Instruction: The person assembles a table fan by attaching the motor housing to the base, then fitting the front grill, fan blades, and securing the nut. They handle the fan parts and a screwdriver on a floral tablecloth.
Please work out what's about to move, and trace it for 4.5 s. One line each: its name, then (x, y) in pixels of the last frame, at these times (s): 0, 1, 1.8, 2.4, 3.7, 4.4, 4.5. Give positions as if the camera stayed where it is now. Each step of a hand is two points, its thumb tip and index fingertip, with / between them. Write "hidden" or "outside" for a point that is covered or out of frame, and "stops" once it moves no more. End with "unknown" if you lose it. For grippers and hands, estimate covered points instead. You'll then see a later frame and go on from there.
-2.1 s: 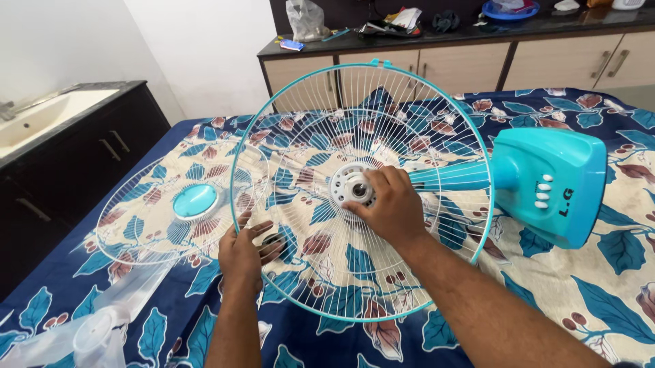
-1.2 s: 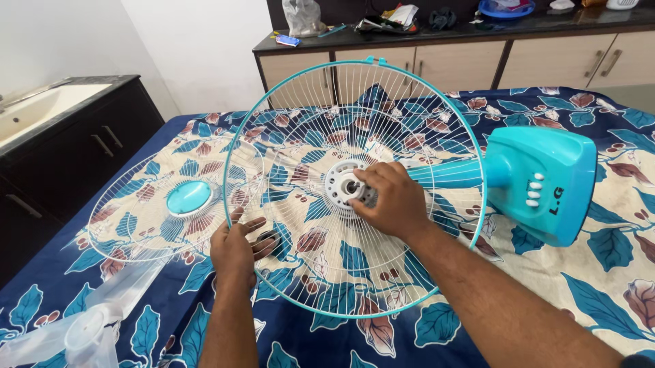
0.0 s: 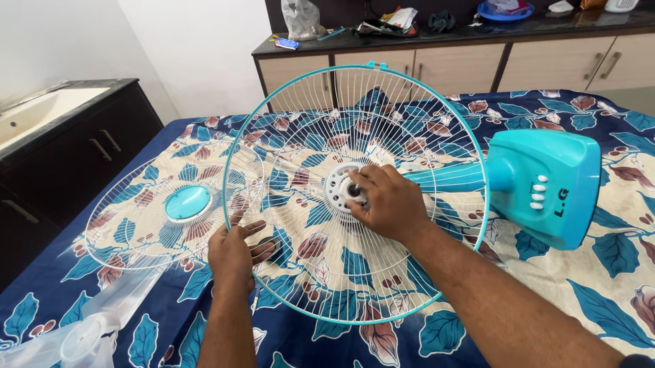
right hand: (349, 203)/(354, 173) (342, 207)/(371, 185) (347, 218)/(375, 192) (355, 218)/(376, 193) (342, 204)/(371, 184) (360, 207)/(378, 188) (372, 199)/(384, 169)

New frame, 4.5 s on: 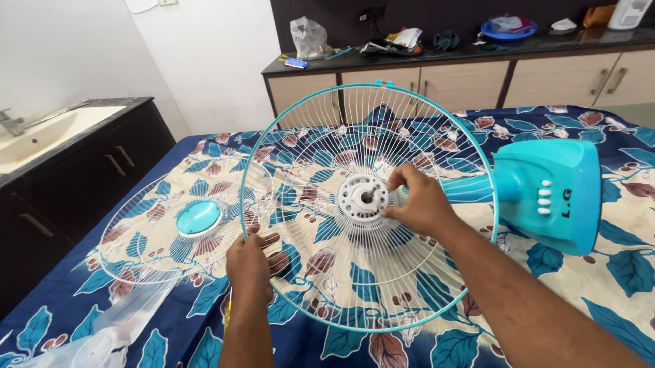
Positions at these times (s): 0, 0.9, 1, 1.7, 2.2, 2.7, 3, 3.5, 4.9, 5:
teal table fan body: (521, 189) (521, 189) (521, 189) (521, 189) (521, 189) (521, 189) (521, 189) (491, 157) (496, 163) (495, 162)
teal-rimmed rear fan grill: (368, 206) (368, 203) (368, 204) (368, 209) (364, 212) (367, 213) (369, 206) (366, 173) (366, 180) (366, 180)
white plastic lock nut: (366, 197) (372, 197) (372, 197) (372, 197) (368, 210) (371, 210) (371, 202) (364, 160) stops
left hand: (258, 242)/(257, 225) (255, 187)/(260, 187) (256, 190)/(260, 186) (367, 249)/(360, 191) (369, 241)/(343, 192) (280, 235)/(247, 222) (240, 245)/(272, 232) (288, 218)/(290, 193) (312, 250)/(298, 218) (313, 249)/(299, 217)
right hand: (382, 216)/(394, 187) (387, 222)/(405, 186) (386, 222)/(404, 185) (389, 227)/(401, 181) (383, 233)/(387, 224) (356, 239)/(378, 204) (355, 226)/(376, 196) (360, 182)/(371, 165) (368, 194)/(383, 177) (367, 196)/(365, 149)

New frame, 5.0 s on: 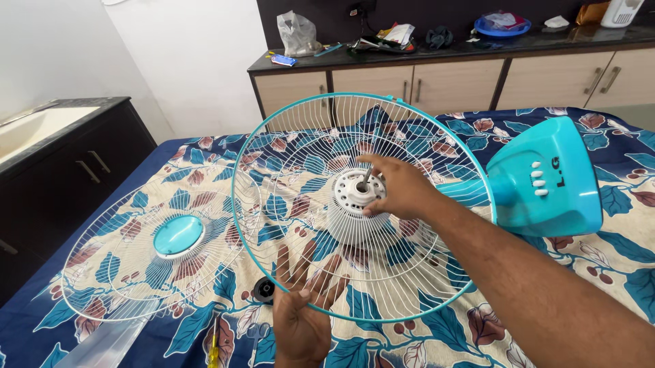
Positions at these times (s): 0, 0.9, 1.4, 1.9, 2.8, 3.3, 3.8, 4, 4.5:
teal table fan body: (516, 186) (523, 192) (528, 192) (529, 196) (510, 179) (511, 186) (515, 187) (516, 187) (521, 189)
left hand: (304, 291)/(287, 247) (302, 294)/(289, 250) (302, 297)/(291, 254) (301, 301)/(290, 259) (307, 278)/(296, 249) (302, 281)/(291, 246) (289, 274)/(288, 239) (288, 274)/(287, 240) (297, 281)/(290, 248)
right hand: (364, 218)/(360, 164) (367, 221)/(372, 185) (366, 221)/(372, 184) (364, 227)/(357, 185) (362, 197)/(365, 177) (351, 200)/(377, 194) (362, 201)/(360, 174) (359, 202)/(360, 172) (340, 194)/(373, 190)

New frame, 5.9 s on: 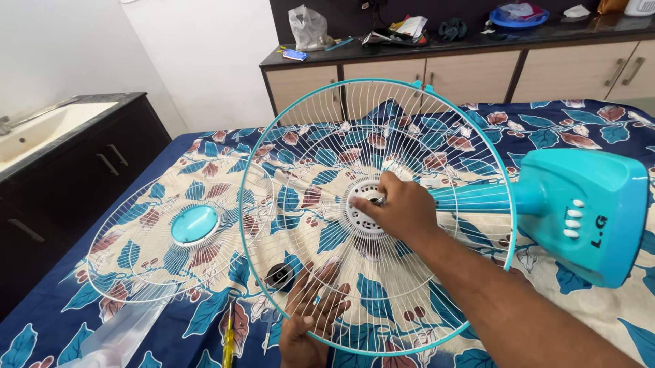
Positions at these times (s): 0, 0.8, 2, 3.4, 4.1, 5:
teal table fan body: (547, 203) (547, 207) (543, 207) (542, 203) (550, 208) (548, 185)
left hand: (308, 312)/(309, 266) (306, 304)/(306, 267) (303, 299)/(308, 266) stops
right hand: (352, 204)/(381, 199) (364, 232)/(391, 211) (359, 223)/(367, 188) (359, 229)/(389, 206) (384, 228)/(365, 192) (389, 220)/(362, 192)

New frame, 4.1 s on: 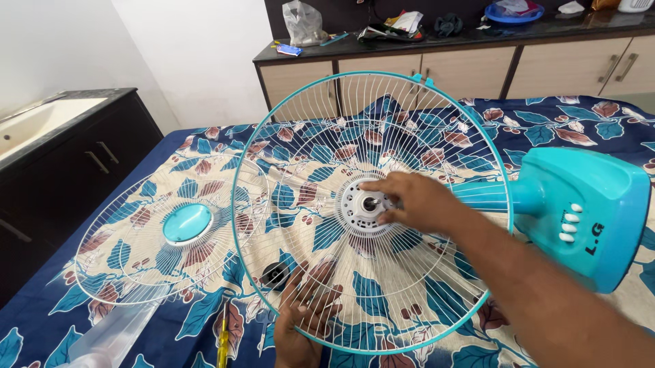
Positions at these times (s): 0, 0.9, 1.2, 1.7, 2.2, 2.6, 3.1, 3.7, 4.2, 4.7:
teal table fan body: (543, 204) (543, 182) (544, 183) (541, 202) (543, 201) (548, 207) (509, 180) stops
teal-rimmed rear fan grill: (372, 211) (370, 205) (367, 208) (370, 209) (373, 210) (373, 213) (377, 220) (382, 229) stops
white plastic lock nut: (369, 204) (368, 202) (365, 206) (368, 205) (368, 203) (370, 207) (374, 218) stops
translucent three-blade fan propeller: (102, 348) (102, 348) (102, 348) (102, 348) (102, 348) (102, 348) (102, 348) (102, 348) outside outside
left hand: (298, 300)/(303, 265) (300, 296)/(303, 265) (284, 292)/(301, 268) (290, 285)/(301, 267) (295, 292)/(303, 268) (292, 298)/(296, 269) (277, 299)/(263, 287) outside outside outside
right hand: (378, 226)/(360, 189) (383, 217)/(356, 190) (380, 224)/(363, 196) (359, 231)/(386, 208) (349, 222)/(384, 213) (359, 226)/(386, 211) (366, 285)/(382, 241) outside outside outside

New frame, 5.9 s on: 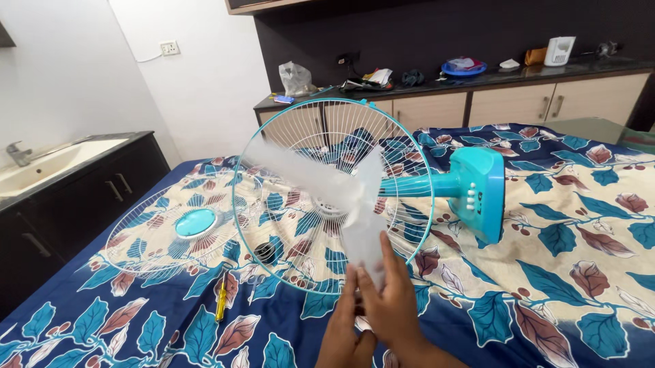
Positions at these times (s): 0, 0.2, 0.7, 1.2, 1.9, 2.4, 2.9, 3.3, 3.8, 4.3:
translucent three-blade fan propeller: (356, 198) (345, 186) (332, 183) (330, 171) (333, 190) (333, 182) (334, 180) (334, 182) stops
left hand: (366, 329)/(348, 271) (330, 291)/(315, 257) (299, 282)/(284, 266) (298, 282)/(284, 266) (299, 281)/(284, 265) (299, 281)/(284, 265) (300, 281)/(282, 265) (300, 282)/(254, 261) (301, 283)/(255, 259) (287, 280)/(252, 262)
right hand: (363, 272)/(386, 230) (372, 267)/(390, 209) (394, 222)/(372, 190) (388, 221)/(370, 189) (392, 228)/(370, 199) (392, 216)/(371, 188) (390, 219)/(372, 190) (386, 205)/(347, 184) (371, 228)/(338, 190) (304, 302)/(301, 274)

